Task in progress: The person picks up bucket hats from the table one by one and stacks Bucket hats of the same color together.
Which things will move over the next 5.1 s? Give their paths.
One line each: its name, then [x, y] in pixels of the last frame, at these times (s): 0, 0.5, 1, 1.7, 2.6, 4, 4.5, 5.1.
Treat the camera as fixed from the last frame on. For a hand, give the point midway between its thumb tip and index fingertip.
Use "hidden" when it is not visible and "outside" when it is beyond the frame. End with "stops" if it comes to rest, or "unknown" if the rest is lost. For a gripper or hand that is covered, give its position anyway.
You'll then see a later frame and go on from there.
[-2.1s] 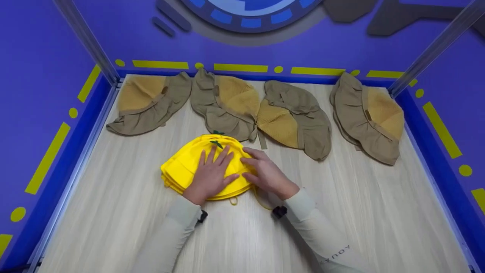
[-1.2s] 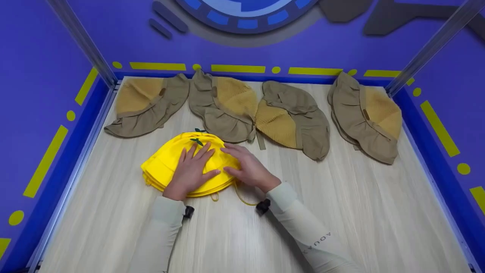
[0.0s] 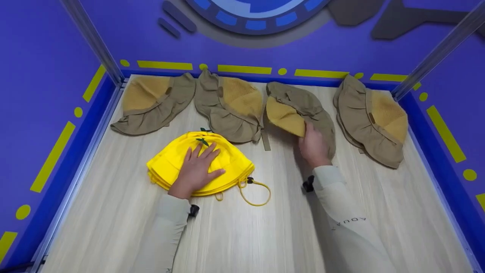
tan and khaki bucket hat: [300, 118] [307, 114] [308, 122] [313, 135] [320, 147] [309, 162] stops
right hand: [307, 131] [334, 124] [346, 117] [349, 125] [349, 131] [332, 151] [334, 148] [361, 134]

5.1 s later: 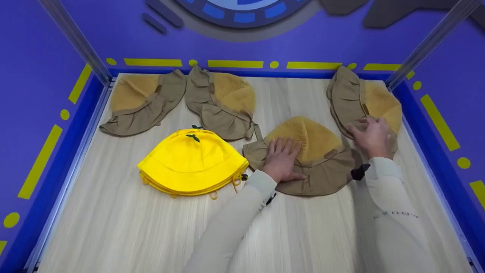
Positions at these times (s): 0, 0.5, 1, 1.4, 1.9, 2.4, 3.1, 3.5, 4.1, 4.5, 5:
tan and khaki bucket hat: [366, 111] [364, 108] [365, 109] [369, 110] [373, 99] [362, 89] [325, 107] [317, 118] [320, 122] [315, 147] [310, 151]
right hand: [355, 126] [392, 128] [385, 131] [387, 127] [394, 112] [386, 105] [364, 122] [354, 128] [359, 119] [349, 134] [344, 144]

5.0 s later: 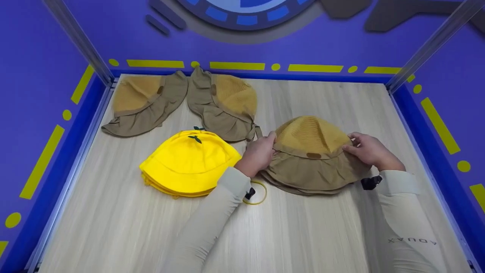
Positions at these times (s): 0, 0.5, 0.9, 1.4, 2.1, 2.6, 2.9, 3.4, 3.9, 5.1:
tan and khaki bucket hat: [223, 104] [223, 104] [223, 104] [223, 104] [223, 104] [223, 104] [225, 100] [227, 98] [227, 99] [280, 114]
left hand: [276, 148] [271, 148] [272, 150] [271, 149] [266, 125] [252, 111] [250, 114] [248, 115] [246, 117] [264, 126]
right hand: [345, 146] [341, 139] [297, 145] [290, 149] stops

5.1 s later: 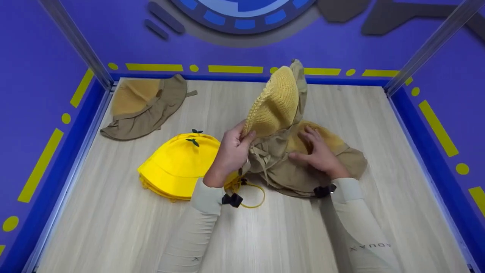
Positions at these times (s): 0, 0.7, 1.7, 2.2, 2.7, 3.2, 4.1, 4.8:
tan and khaki bucket hat: [274, 118] [293, 125] [304, 102] [277, 107] [276, 104] [289, 108] [319, 134] [317, 149]
left hand: [261, 129] [263, 142] [296, 135] [278, 131] [268, 139] unknown
right hand: [297, 145] [305, 138] [300, 133] [296, 139] [324, 128] [333, 125] [369, 146] [364, 163]

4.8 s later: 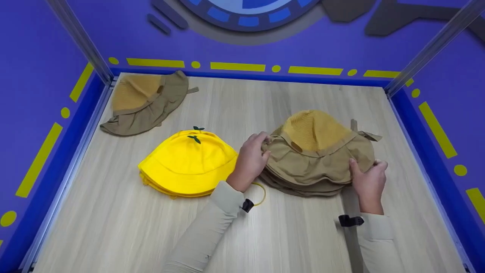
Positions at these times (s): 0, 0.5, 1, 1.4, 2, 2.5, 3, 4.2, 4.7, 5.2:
tan and khaki bucket hat: [145, 103] [145, 103] [145, 103] [145, 103] [145, 103] [145, 103] [148, 102] [149, 104] [149, 108] [154, 101]
left hand: [272, 149] [269, 153] [270, 151] [264, 154] [257, 142] [197, 109] [154, 116] [122, 129] [136, 140] [139, 126]
right hand: [365, 163] [361, 163] [312, 140] [291, 146] stops

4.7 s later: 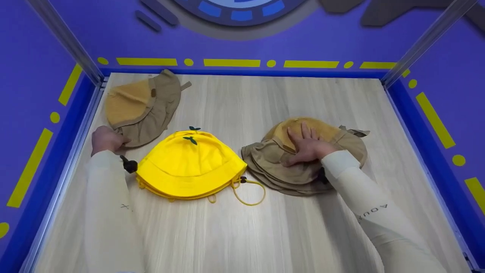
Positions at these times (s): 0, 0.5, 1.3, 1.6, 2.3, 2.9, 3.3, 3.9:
tan and khaki bucket hat: [142, 109] [147, 102] [209, 75] [239, 88] [275, 114] [284, 119] [301, 113] [316, 137]
left hand: [130, 143] [133, 129] [183, 106] [205, 118] [229, 133] [233, 131] [243, 121] [259, 132]

